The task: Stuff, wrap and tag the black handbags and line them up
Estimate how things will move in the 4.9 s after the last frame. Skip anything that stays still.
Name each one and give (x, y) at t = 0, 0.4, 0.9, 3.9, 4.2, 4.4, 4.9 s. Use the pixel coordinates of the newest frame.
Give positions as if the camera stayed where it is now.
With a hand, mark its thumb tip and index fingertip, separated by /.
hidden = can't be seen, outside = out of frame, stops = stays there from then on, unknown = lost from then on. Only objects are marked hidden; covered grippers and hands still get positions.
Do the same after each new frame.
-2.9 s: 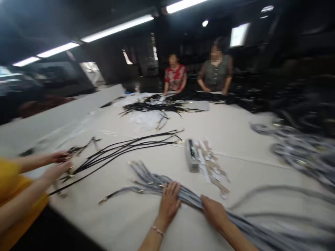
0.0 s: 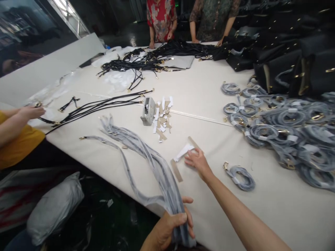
bundle of grey wrapped straps: (163, 178) (159, 171) (185, 162) outside stops
brown paper strip: (194, 145) (194, 127) stops
brown paper strip: (176, 170) (167, 153) (176, 131) hidden hidden hidden hidden
white paper strip: (183, 151) (176, 134) (176, 134) hidden hidden hidden hidden
left hand: (185, 215)/(190, 201) (187, 214)/(193, 201) (200, 161)/(202, 163) outside outside unknown
right hand: (190, 154)/(193, 149) (177, 168)/(172, 158) (237, 181)/(235, 166) unknown

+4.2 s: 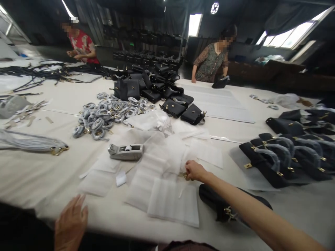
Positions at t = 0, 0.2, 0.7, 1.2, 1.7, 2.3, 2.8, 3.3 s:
bunch of brown hang tags: (185, 175) (191, 176) (214, 155) (208, 165) (208, 165) (208, 165) hidden hidden
black handbag with hang tag: (230, 204) (230, 204) (230, 204) (230, 204) (230, 204) (230, 204) (228, 186) (237, 183)
left hand: (90, 205)/(90, 198) (159, 212)/(159, 201) (189, 165)/(186, 155) (180, 157)/(180, 143) (166, 158)/(163, 149) (193, 194)/(200, 176) (211, 179)/(210, 170) (216, 180)/(216, 167)
right hand: (189, 178)/(188, 175) (188, 178)/(186, 176) (207, 159)/(207, 158) (206, 150)/(205, 147) (206, 142)/(207, 143) (281, 209)/(261, 182) (247, 187)/(245, 173) (257, 194)/(257, 180)

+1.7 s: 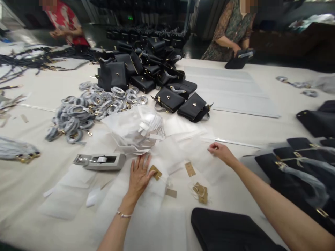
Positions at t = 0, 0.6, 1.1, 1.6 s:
black handbag with hang tag: (233, 234) (233, 234) (232, 218) (247, 213)
left hand: (154, 169)/(151, 157) (181, 232)/(191, 211) (209, 211)/(208, 195) (216, 208)/(218, 188)
right hand: (208, 148)/(210, 149) outside/(287, 222) (265, 234)/(263, 205) (279, 241)/(282, 219)

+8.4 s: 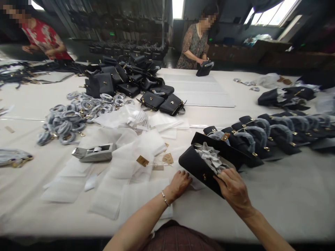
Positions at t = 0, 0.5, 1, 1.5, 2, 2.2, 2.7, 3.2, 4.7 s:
black handbag stuffed with paper: (214, 165) (203, 176) (205, 170) (201, 194) (201, 193) (201, 193) (201, 196) (201, 197) (195, 176)
left hand: (188, 182)/(187, 182) (174, 197)/(182, 181) (196, 173)/(193, 172) (196, 185)/(194, 178) (193, 182)/(194, 175) (194, 183)/(192, 182) (194, 181)/(191, 180) (187, 186)/(188, 179) (194, 184)/(192, 180)
right hand: (216, 176)/(219, 183) (206, 193)/(202, 185) (203, 178)/(200, 177) (201, 186)/(197, 183) (192, 177)/(190, 179) (196, 178)/(194, 182) (197, 171)/(196, 172) (205, 185)/(200, 179) (204, 179)/(203, 179)

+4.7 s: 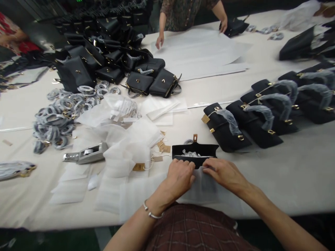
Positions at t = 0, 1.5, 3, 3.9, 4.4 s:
white foam sheet: (198, 187) (197, 182) (199, 178) (200, 177) (198, 176)
left hand: (194, 176)/(192, 172) (197, 171)/(191, 167) (197, 167)/(197, 165) (195, 168)/(194, 168) (202, 189)/(202, 176)
right hand: (205, 169)/(204, 169) (203, 172)/(201, 173) (198, 170)/(196, 169) (200, 168)/(199, 167) (202, 169)/(202, 168)

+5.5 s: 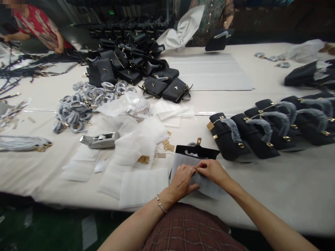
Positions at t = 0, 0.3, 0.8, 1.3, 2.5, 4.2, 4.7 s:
right hand: (197, 170)/(197, 171) (198, 171)/(198, 169) (199, 171)/(199, 169) (200, 170)/(199, 168) (199, 153)/(197, 151) (202, 173)/(199, 173) unknown

